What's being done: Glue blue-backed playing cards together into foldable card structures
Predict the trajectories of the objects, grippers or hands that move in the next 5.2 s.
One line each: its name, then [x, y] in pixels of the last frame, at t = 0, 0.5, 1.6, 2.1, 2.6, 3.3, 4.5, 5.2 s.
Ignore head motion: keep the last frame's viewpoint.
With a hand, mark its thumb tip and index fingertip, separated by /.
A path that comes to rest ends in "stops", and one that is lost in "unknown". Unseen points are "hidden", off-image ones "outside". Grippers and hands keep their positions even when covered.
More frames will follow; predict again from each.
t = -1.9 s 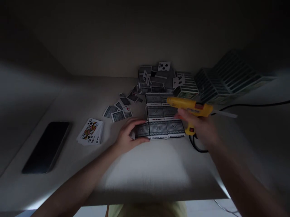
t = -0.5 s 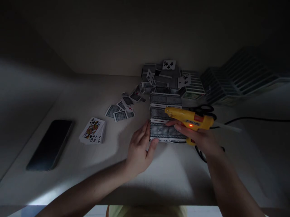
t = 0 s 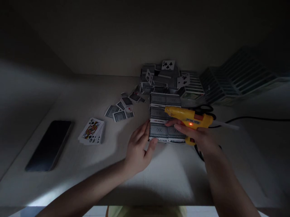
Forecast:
yellow hot glue gun: [191, 119] [182, 124] [211, 113] [211, 115] [212, 116] [213, 115] [209, 114] [209, 114]
right hand: [176, 125]/[170, 124] [169, 129]/[165, 126] [206, 115]/[206, 113] unknown

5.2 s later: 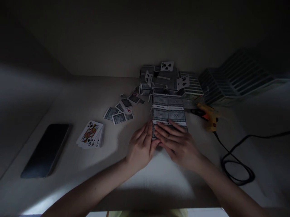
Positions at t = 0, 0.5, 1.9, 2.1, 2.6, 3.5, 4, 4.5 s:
left hand: [157, 142]/[155, 124] [152, 138]/[159, 126] [153, 138]/[156, 127] [152, 137]/[155, 125] [159, 143]/[153, 125] stops
right hand: [163, 142]/[151, 135] [163, 142]/[153, 135] [159, 142]/[151, 130] [158, 142]/[151, 128] [174, 133]/[178, 120] [180, 128]/[177, 119] stops

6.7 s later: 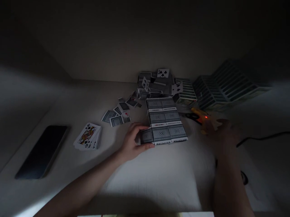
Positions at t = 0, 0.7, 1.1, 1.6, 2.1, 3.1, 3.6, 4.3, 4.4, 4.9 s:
left hand: [155, 146]/[149, 130] [153, 146]/[149, 129] [152, 147]/[152, 132] [151, 146]/[153, 134] [151, 146]/[152, 139] [152, 146]/[155, 144] [154, 145]/[154, 145] [142, 125]/[140, 127] [142, 125]/[140, 126] [139, 123]/[138, 124]
right hand: [203, 121]/[212, 120] [161, 141]/[158, 130] stops

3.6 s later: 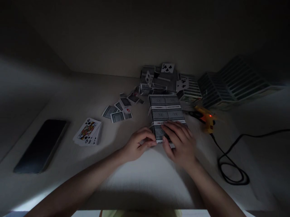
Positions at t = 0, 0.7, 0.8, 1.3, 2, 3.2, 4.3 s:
left hand: [156, 143]/[156, 143] [144, 122]/[142, 124] [144, 122]/[141, 123] [141, 119]/[140, 121] [146, 125]/[143, 121] [152, 141]/[154, 124] [164, 123]/[166, 118]
right hand: [164, 138]/[161, 127] [164, 138]/[161, 127] [164, 139]/[161, 127] [164, 138]/[161, 127] [163, 138]/[158, 132] [166, 123]/[162, 126] [169, 119]/[167, 121]

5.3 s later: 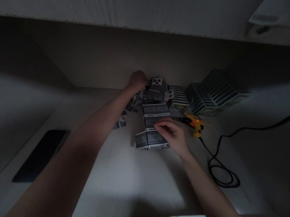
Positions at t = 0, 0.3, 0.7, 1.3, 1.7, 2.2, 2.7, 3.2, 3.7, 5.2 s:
right hand: [158, 127]/[155, 127] [157, 128]/[155, 128] [156, 129]/[154, 129] [164, 129]/[160, 128] [164, 131]/[160, 125] [164, 130]/[160, 125] [165, 130]/[160, 125] [183, 123]/[178, 126] [178, 129]/[174, 125] [176, 129]/[170, 130]

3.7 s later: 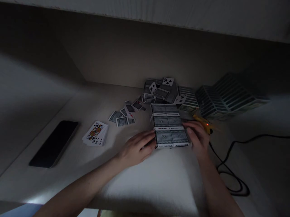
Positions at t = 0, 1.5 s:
right hand: [188, 130]/[184, 126] [186, 130]/[180, 130]

